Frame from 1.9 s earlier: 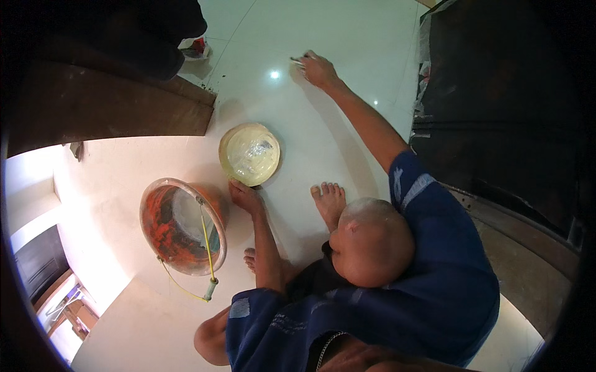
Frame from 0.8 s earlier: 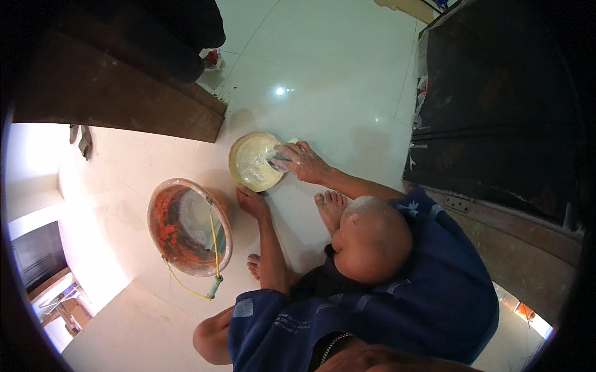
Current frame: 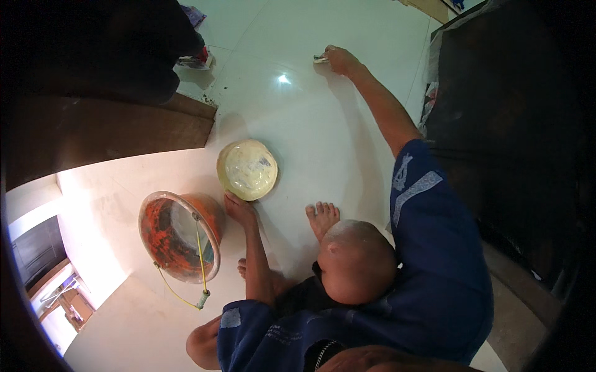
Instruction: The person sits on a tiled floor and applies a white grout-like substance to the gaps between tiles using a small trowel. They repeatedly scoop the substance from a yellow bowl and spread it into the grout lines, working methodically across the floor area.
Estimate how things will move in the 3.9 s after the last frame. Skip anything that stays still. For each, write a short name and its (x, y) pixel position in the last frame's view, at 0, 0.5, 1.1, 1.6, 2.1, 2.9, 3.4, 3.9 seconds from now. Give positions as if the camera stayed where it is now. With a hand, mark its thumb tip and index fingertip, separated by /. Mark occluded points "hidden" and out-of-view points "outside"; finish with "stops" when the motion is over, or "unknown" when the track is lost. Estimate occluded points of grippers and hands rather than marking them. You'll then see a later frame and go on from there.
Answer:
small flat grout scraper: (320, 60) (350, 89) (268, 154) (301, 120) (257, 39) (336, 78) (383, 110) (335, 67)
right hand: (332, 62)/(324, 59) (364, 92)/(355, 88) (272, 169)/(263, 158) (312, 127)/(296, 125) (261, 41)/(257, 38) (350, 79)/(336, 77) (393, 116)/(382, 107) (343, 77)/(335, 68)

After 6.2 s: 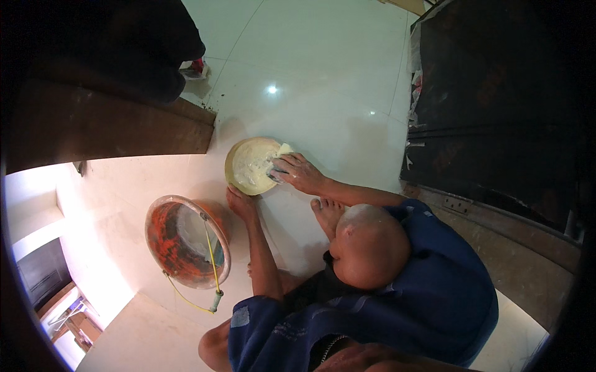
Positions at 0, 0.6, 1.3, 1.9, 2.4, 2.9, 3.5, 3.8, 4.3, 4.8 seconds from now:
yellow bowl of grout: (254, 166) (254, 164) (252, 166) (252, 163) (250, 166) (251, 165) (287, 151) (299, 133) (295, 113) hidden
small flat grout scraper: (278, 163) (295, 96) (313, 160) (337, 115) (284, 99) (269, 150) (338, 99) (352, 97) (376, 91) hidden
left hand: (232, 184)/(236, 185) (234, 184)/(238, 184) (232, 186)/(235, 188) (233, 187)/(237, 189) (232, 188)/(236, 191) (229, 183)/(233, 187) (254, 132)/(250, 131) (261, 108)/(253, 113) (230, 140)/(236, 146) outside
right hand: (285, 177)/(272, 171) (305, 106)/(299, 95) (324, 167)/(314, 162) (330, 132)/(336, 124) (286, 110)/(290, 106) (281, 155)/(267, 150) (338, 102)/(338, 96) (353, 96)/(352, 91) (379, 88)/(375, 86) unknown

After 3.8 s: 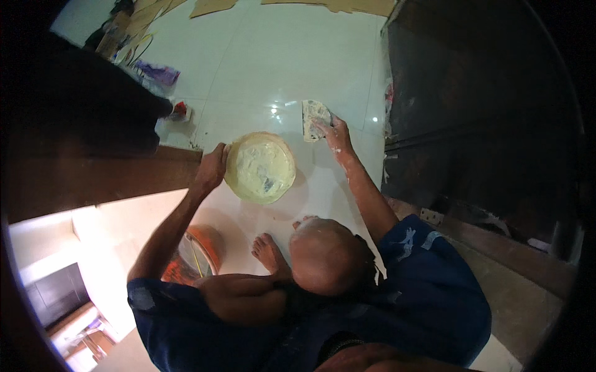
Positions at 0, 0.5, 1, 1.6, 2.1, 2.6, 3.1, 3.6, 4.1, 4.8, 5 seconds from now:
yellow bowl of grout: (260, 167) (237, 167) outside hidden hidden outside (324, 29) (333, 47) stops
small flat grout scraper: (315, 121) (315, 120) hidden hidden hidden outside (322, 37) (319, 56) (325, 56) (326, 61) (338, 59)
left hand: (228, 147)/(225, 151) (194, 186)/(204, 187) (153, 56)/(160, 65) unknown

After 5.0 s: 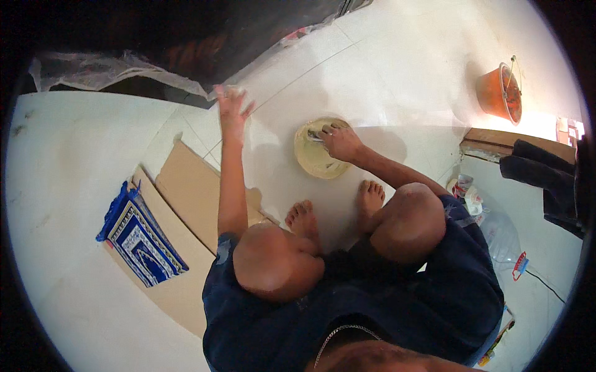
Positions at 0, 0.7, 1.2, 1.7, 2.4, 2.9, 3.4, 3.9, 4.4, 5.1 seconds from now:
yellow bowl of grout: (323, 148) (326, 156) (328, 154) (318, 140) (303, 141) stops
small flat grout scraper: (316, 137) (325, 161) (325, 168) (328, 124) (342, 31) (335, 40) (333, 29) (340, 24) (331, 32) (362, 41)
left hand: (233, 92)/(222, 86) (296, 144)/(294, 137) (299, 136)/(301, 130) (288, 128)/(289, 121) (262, 159)/(258, 151) (241, 164)/(240, 161) (255, 135)/(253, 135) (253, 147)/(253, 148) (255, 149)/(255, 152) (258, 145)/(258, 146)
right hand: (326, 145)/(320, 132) (334, 166)/(323, 159) (334, 169)/(324, 163) (335, 131)/(326, 119) (342, 41)/(345, 35) (341, 51)/(338, 46) (336, 37)/(335, 36) (346, 32)/(346, 32) (340, 35)/(334, 33) (369, 47)/(366, 42)

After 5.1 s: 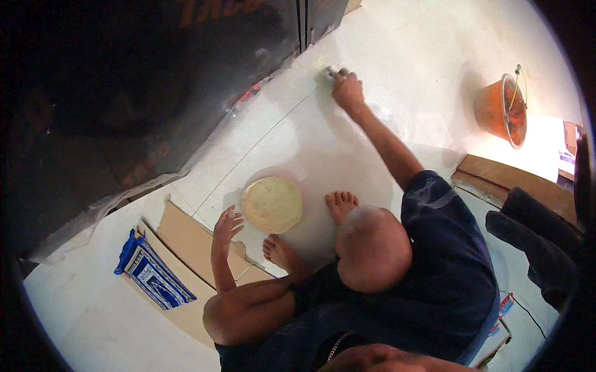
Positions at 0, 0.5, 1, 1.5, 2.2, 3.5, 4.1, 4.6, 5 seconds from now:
small flat grout scraper: (329, 75) (333, 51) (285, 114) (295, 109) (278, 130) (354, 70) (263, 135) (276, 140) (297, 106)
left hand: (230, 212)/(234, 207) (231, 220)/(230, 214) (231, 218)/(228, 214) (235, 216)/(230, 212) (237, 215)/(232, 212) (236, 214)/(233, 213) (253, 219)/(246, 208) stops
right hand: (337, 83)/(335, 76) (336, 54)/(332, 47) (299, 118)/(289, 111) (312, 109)/(297, 108) (293, 129)/(281, 128) (354, 80)/(356, 71) (279, 146)/(269, 136) (291, 139)/(279, 139) (315, 105)/(300, 102)

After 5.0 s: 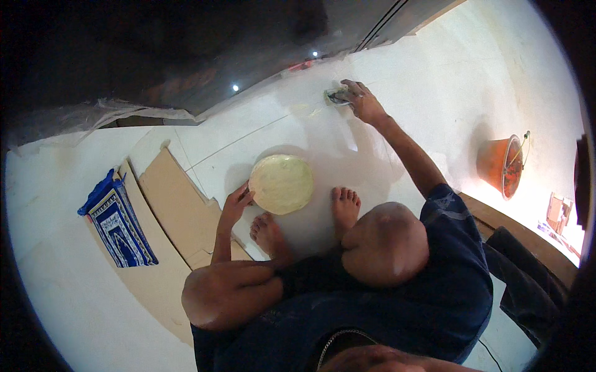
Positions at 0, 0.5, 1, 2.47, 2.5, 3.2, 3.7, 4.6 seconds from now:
yellow bowl of grout: (281, 184) (280, 184) (285, 197) stops
small flat grout scraper: (335, 97) (360, 87) (377, 75) (349, 66) (347, 66) (397, 70) (385, 69) (379, 82)
right hand: (352, 102)/(340, 94) (369, 93)/(361, 83) (378, 80)/(378, 71) (355, 74)/(353, 65) (353, 75)/(351, 66) (395, 73)/(399, 69) (384, 77)/(387, 72) (376, 84)/(383, 79)

